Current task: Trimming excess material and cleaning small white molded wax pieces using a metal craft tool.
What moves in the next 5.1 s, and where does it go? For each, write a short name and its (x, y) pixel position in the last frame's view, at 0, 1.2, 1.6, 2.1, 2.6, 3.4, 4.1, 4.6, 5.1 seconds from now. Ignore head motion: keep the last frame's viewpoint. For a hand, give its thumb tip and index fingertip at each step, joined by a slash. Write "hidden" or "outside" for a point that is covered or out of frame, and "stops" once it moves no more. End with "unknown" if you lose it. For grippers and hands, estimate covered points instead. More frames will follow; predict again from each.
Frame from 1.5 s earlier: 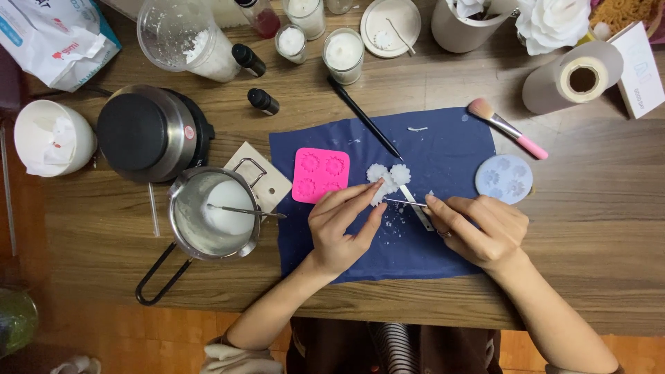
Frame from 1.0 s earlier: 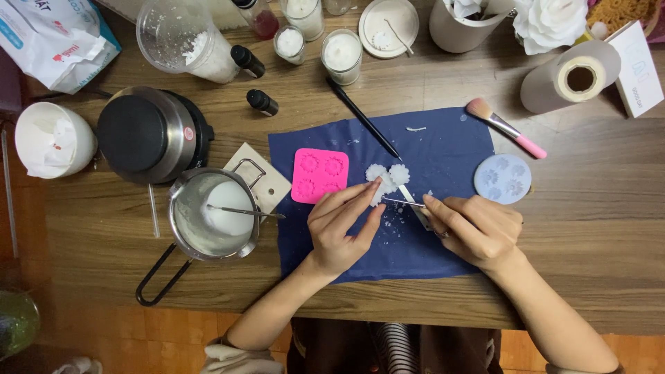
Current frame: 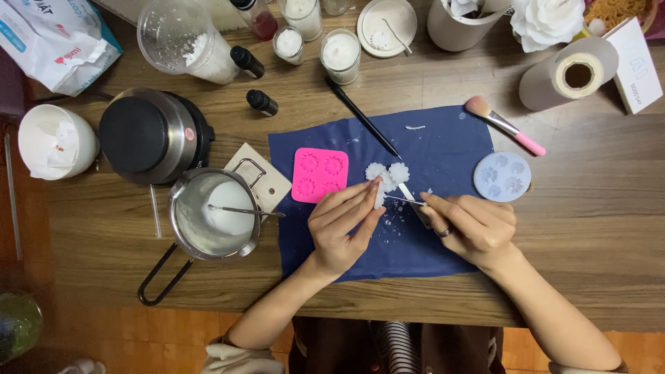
thin metal craft tool: (424, 205) (439, 189) (447, 197) (435, 207) (457, 193) (440, 222) (438, 221) (437, 222) (435, 228)
white wax flower: (379, 195) (348, 171) (344, 170) (338, 169) stops
left hand: (384, 202)/(382, 186) (341, 167)/(347, 161) (354, 175)/(360, 165) (383, 198)/(387, 200) (351, 179)/(355, 189) (399, 227)/(390, 230) (387, 226)/(400, 222) (388, 229)/(397, 224) (384, 230)/(389, 229)
right hand: (428, 205)/(424, 198) (442, 189)/(437, 187) (440, 194)/(437, 193) (432, 205)/(426, 204) (470, 205)/(451, 188) (442, 216)/(436, 217) (444, 218)/(434, 219) (444, 231)/(431, 219) (439, 242)/(426, 225)

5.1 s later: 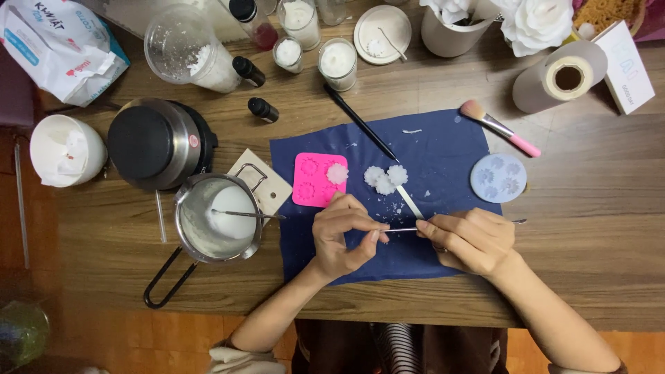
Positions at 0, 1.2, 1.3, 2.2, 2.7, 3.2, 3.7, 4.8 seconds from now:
thin metal craft tool: (431, 229) (430, 220) (429, 218) (431, 219) (425, 220) (418, 218) (415, 220) (416, 241)
steel melting pot with stirrer: (217, 218) (217, 218) (217, 218) (220, 220) (199, 247) (142, 290) (116, 271) (116, 271)
square wooden coaster: (256, 186) (256, 186) (256, 186) (254, 190) (234, 209) (183, 250) (169, 244) (169, 244)
left hand: (381, 230)/(386, 229) (377, 217)/(381, 223) (375, 216)/(379, 222) (236, 270)/(193, 258) (240, 273)/(175, 254) (187, 308)/(131, 293) (139, 315)/(123, 325) (209, 172)/(90, 195)
right hand: (436, 242)/(423, 225) (432, 217)/(426, 214) (432, 216)/(425, 213) (415, 213)/(418, 209) (406, 215)/(409, 209) (400, 212)/(407, 207) (401, 213)/(403, 211) (402, 226)/(403, 226)

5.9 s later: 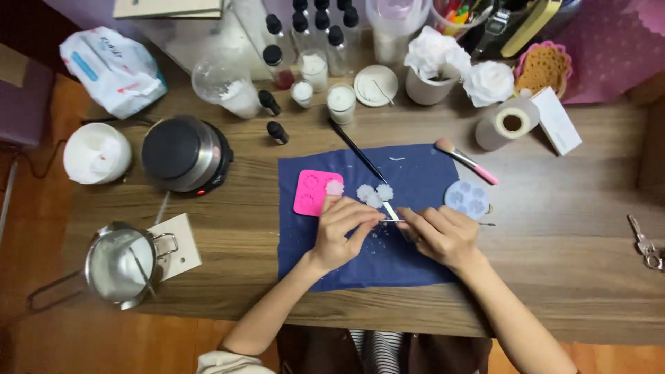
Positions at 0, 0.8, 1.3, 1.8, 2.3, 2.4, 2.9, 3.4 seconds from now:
thin metal craft tool: (421, 221) (410, 221) (414, 218) (409, 221) (416, 219) (413, 221) (408, 230) (406, 233)
left hand: (379, 217)/(383, 221) (366, 215)/(369, 217) (371, 210)/(373, 210) (365, 207)/(365, 213) (349, 205)/(344, 226) (365, 214)/(354, 230) (370, 220)/(373, 221) (357, 213)/(363, 220)
right hand: (404, 220)/(402, 215) (397, 219)/(397, 216) (396, 213)/(399, 211) (399, 217)/(397, 209) (408, 217)/(407, 207) (406, 221)/(406, 209) (398, 230)/(397, 220) (401, 236)/(394, 229)

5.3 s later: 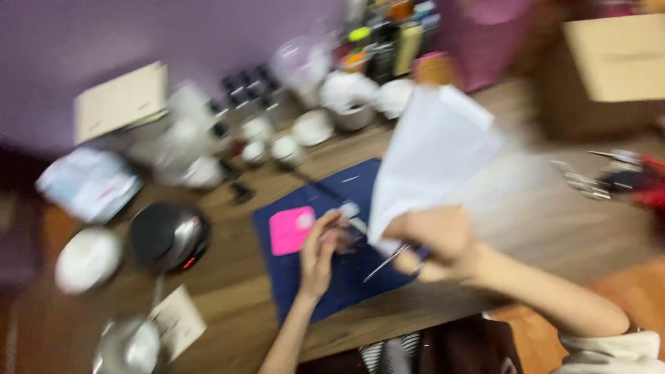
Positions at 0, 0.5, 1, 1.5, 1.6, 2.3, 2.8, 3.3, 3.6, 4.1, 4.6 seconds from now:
thin metal craft tool: (400, 252) (356, 266) (368, 229) (367, 237) (371, 237) (364, 238) (374, 258) (352, 235) (345, 214) (361, 214) (357, 209)
white wipe: (431, 156) (320, 215) (335, 240) (333, 253) (338, 256) (329, 248) (340, 267) (329, 237) (308, 232) (321, 231) (304, 234)
left hand: (333, 235)/(341, 215) (308, 227)/(308, 208) (308, 248)/(327, 235) (322, 262)/(317, 263) (323, 270)/(320, 267) (317, 272)/(315, 266) (326, 302)/(325, 283) (313, 250)/(311, 243) (296, 239)/(306, 222) (314, 239)/(314, 238) (297, 241)/(298, 242)
right hand: (395, 252)/(389, 233) (337, 281)/(329, 265) (356, 230)/(351, 228) (352, 243)/(346, 231) (354, 245)/(349, 230) (351, 243)/(346, 232) (369, 260)/(357, 251) (352, 242)/(321, 238) (326, 218)/(317, 221) (345, 224)/(328, 220) (331, 247)/(316, 223)

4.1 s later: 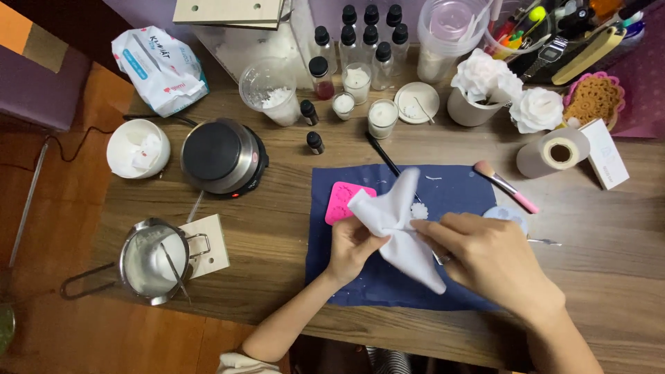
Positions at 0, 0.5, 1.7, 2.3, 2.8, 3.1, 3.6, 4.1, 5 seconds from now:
thin metal craft tool: (462, 235) (466, 231) hidden (416, 240) (394, 212) (379, 220) (269, 161) (296, 174) (272, 186)
white wipe: (397, 226) (388, 236) (442, 200) (343, 229) (325, 219) (305, 230) (263, 240) (234, 250) (242, 247)
left hand: (387, 232)/(385, 230) (382, 235)/(376, 233) outside/(597, 371) (343, 215)/(344, 215) (318, 192)/(323, 206) (303, 214)/(311, 216) (279, 205)/(259, 186) (252, 194)/(209, 166) (250, 195)/(215, 165)
right hand: (437, 237)/(419, 224) (415, 256)/(406, 222) (519, 215)/(515, 233) (388, 240)/(385, 234) (389, 211)/(378, 209) (376, 218)/(382, 231) (275, 169)/(273, 163) (300, 180)/(299, 170) (279, 195)/(281, 189)

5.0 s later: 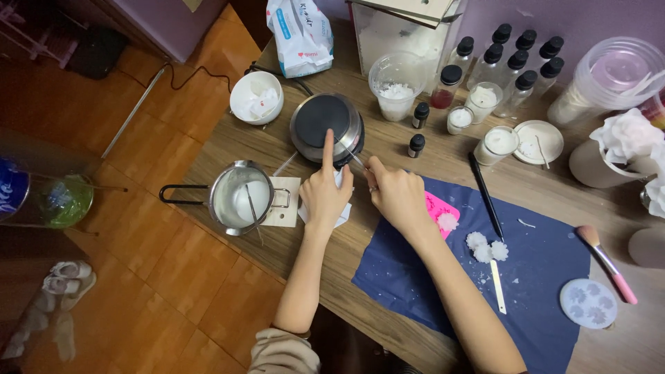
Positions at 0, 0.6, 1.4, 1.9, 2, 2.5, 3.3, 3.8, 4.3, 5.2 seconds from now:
thin metal craft tool: (366, 169) (366, 168) (366, 168) (348, 170) (344, 171) (340, 170) (342, 174) (339, 177) (342, 179) (345, 178)
left hand: (344, 169)/(328, 132) (347, 170)/(338, 134) (350, 172)/(336, 134) (349, 167)/(346, 178) (346, 164)/(346, 180) (344, 163)/(345, 186) (345, 165)/(344, 189) (336, 158)/(343, 183) (338, 160)/(347, 183) (341, 162)/(348, 185)
right hand: (369, 180)/(373, 175) (369, 177)/(374, 174) (369, 176)/(375, 175) (356, 185)/(358, 180) (354, 187)/(357, 183) (364, 141)/(359, 136) (358, 140)/(363, 148) (347, 203)/(354, 208) (350, 208)/(348, 211) (358, 206)/(359, 193)

